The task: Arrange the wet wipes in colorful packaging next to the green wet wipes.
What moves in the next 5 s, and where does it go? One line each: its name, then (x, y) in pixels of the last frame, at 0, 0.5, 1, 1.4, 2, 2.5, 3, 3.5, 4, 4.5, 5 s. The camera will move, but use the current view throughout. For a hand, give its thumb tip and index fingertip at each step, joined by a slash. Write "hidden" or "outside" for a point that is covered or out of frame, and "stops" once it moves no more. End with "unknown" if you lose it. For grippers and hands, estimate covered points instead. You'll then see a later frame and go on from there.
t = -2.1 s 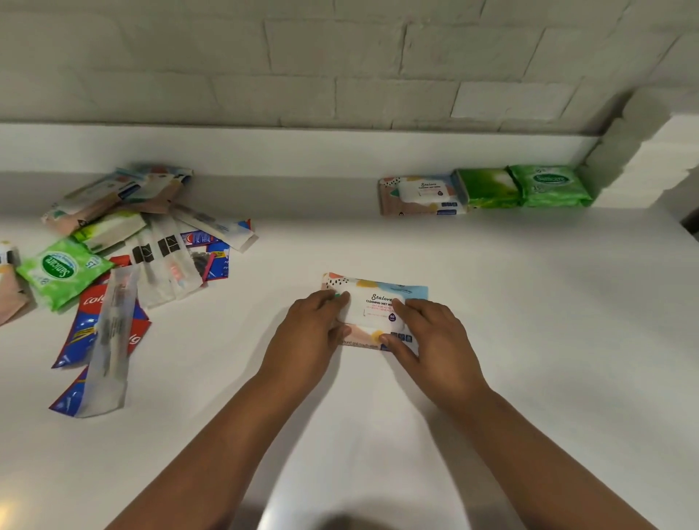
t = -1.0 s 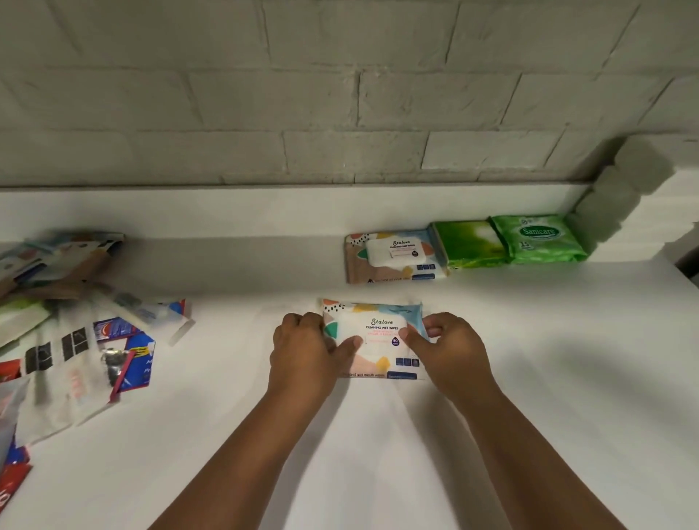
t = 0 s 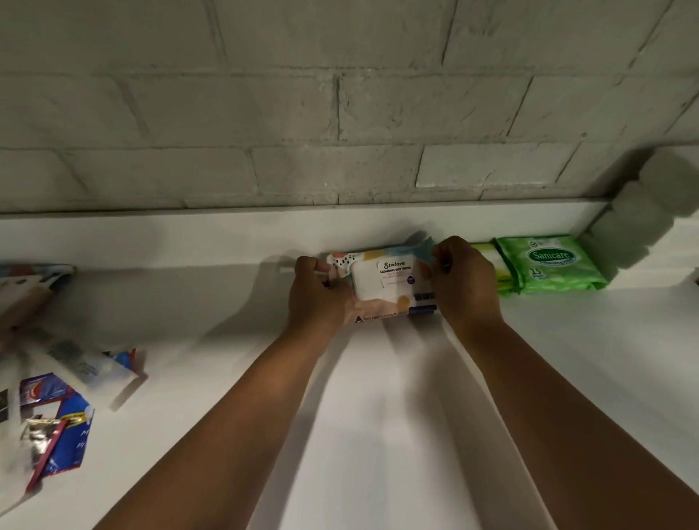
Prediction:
colorful wet wipes pack: (384, 281) (385, 278) (383, 274) (385, 259) stops
left hand: (345, 278)/(329, 269) (348, 268)/(344, 258) (371, 288)/(368, 268) (337, 324)/(319, 299) outside outside outside outside outside outside unknown
right hand: (434, 264)/(435, 261) (433, 259)/(431, 251) (406, 285)/(401, 279) (373, 341)/(360, 319) outside/(70, 505) outside outside outside outside outside outside

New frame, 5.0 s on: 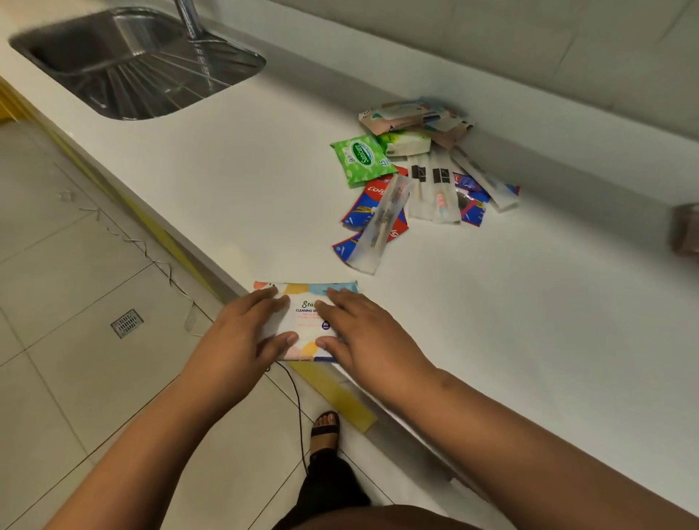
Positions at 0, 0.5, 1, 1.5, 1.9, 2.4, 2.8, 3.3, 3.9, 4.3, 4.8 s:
colorful wet wipes pack: (306, 319) (402, 366) (511, 373) (570, 351) (609, 333) (661, 323) (684, 313) outside outside outside outside
left hand: (294, 333)/(287, 292) (397, 382)/(391, 331) (515, 384)/(514, 335) (580, 354)/(584, 313) (623, 329)/(626, 293) (689, 319)/(687, 286) outside/(659, 272) outside outside outside outside
right hand: (319, 336)/(317, 299) (423, 395)/(419, 349) (543, 409)/(545, 364) (607, 373)/(612, 348) (653, 344)/(661, 326) outside outside outside outside outside outside

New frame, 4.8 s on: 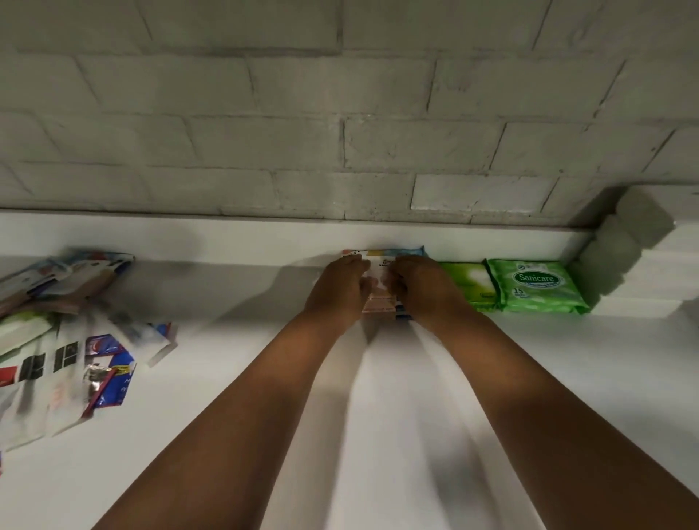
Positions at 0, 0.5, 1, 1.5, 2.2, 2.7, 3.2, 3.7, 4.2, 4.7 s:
colorful wet wipes pack: (380, 275) (398, 268) (398, 268) (398, 268) (398, 268) (398, 268) (398, 268) (398, 268) hidden hidden
colorful wet wipes pack: (26, 283) (26, 283) (26, 283) (73, 284) (83, 288) (91, 283) (175, 287) (317, 279) (386, 262) (383, 263)
left hand: (370, 276)/(366, 259) (238, 339)/(221, 309) (49, 357)/(37, 329) outside outside outside (38, 271)/(48, 251) (251, 301)/(241, 305) (354, 268)/(349, 277) (359, 260)/(350, 267)
right hand: (393, 277)/(389, 279) (275, 346)/(279, 305) (81, 385)/(95, 332) outside/(1, 312) (51, 274)/(75, 283) (11, 275)/(40, 272) (100, 300)/(118, 290) (306, 294)/(315, 294) (406, 260)/(422, 269) (410, 258)/(432, 267)

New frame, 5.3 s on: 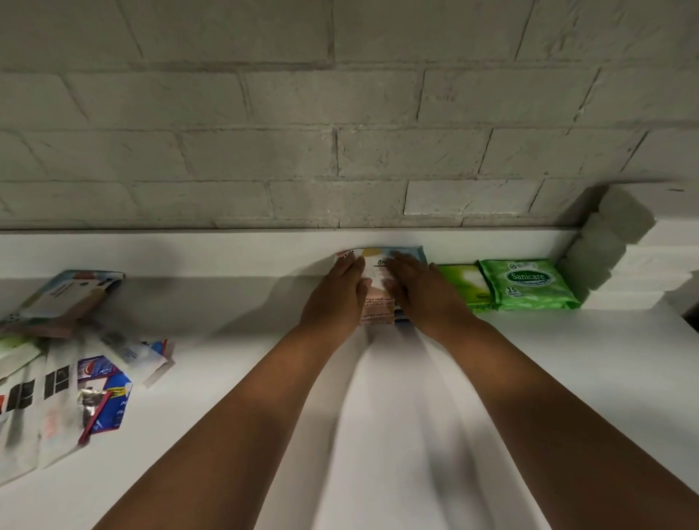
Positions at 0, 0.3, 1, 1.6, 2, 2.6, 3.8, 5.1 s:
colorful wet wipes pack: (378, 273) (375, 271) (398, 269) (398, 269) (398, 269) (398, 269) hidden hidden
colorful wet wipes pack: (66, 301) (66, 301) (66, 301) (74, 298) (90, 298) (79, 280) (358, 281) (380, 258)
left hand: (365, 276)/(359, 252) (362, 276)/(356, 248) (180, 286)/(173, 271) (24, 292)/(23, 285) (27, 296)/(23, 294) outside (317, 301)/(318, 298) (365, 251)/(357, 231)
right hand: (388, 280)/(387, 256) (389, 279)/(389, 248) (205, 306)/(219, 265) (72, 317)/(101, 297) (43, 300)/(89, 316) (57, 296)/(78, 293) (368, 280)/(378, 275) (401, 253)/(402, 234)

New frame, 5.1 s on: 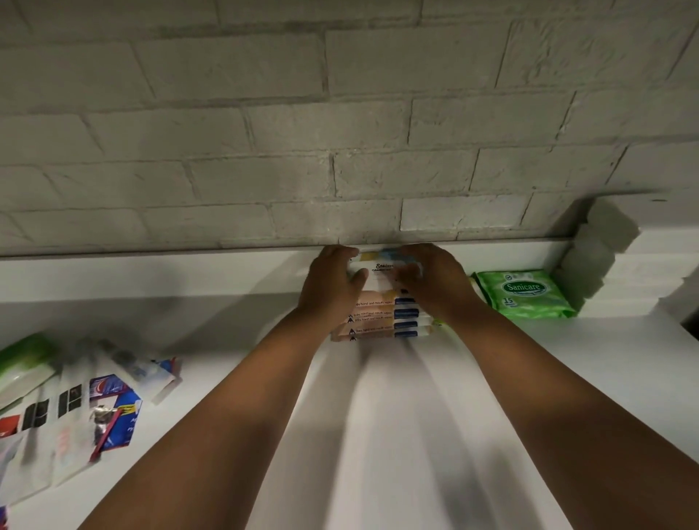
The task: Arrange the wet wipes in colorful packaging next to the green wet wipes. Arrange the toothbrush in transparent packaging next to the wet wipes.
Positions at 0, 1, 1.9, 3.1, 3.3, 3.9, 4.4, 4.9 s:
left hand: (363, 267)/(355, 248) (312, 306)/(305, 282) (2, 379)/(4, 361) outside outside outside outside outside
right hand: (397, 268)/(398, 249) (345, 315)/(342, 275) (37, 418)/(53, 375) outside outside outside outside outside

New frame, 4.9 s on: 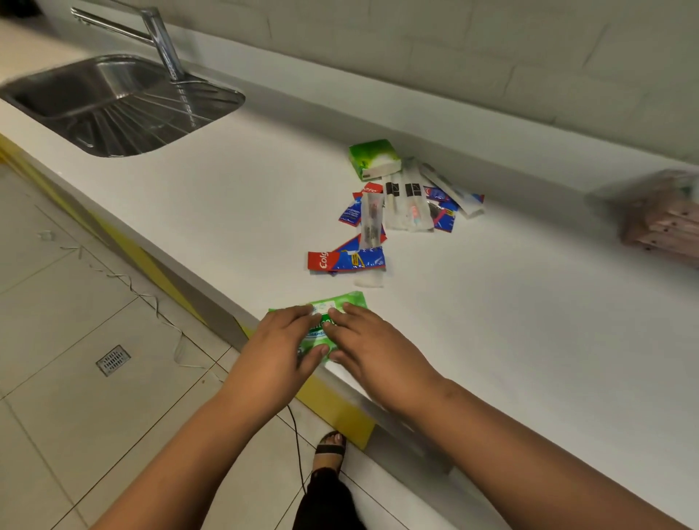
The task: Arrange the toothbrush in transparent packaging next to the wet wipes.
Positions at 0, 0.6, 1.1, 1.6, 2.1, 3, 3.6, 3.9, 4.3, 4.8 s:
green Sanicare wet wipes pack: (321, 325) (446, 358) (573, 391) (677, 391) outside outside outside outside outside outside
left hand: (326, 347)/(319, 317) (459, 383)/(459, 346) (587, 405)/(600, 382) (684, 396)/outside outside outside outside outside outside outside
right hand: (331, 347)/(322, 317) (464, 390)/(455, 360) (607, 424)/(594, 397) outside outside outside outside outside outside outside

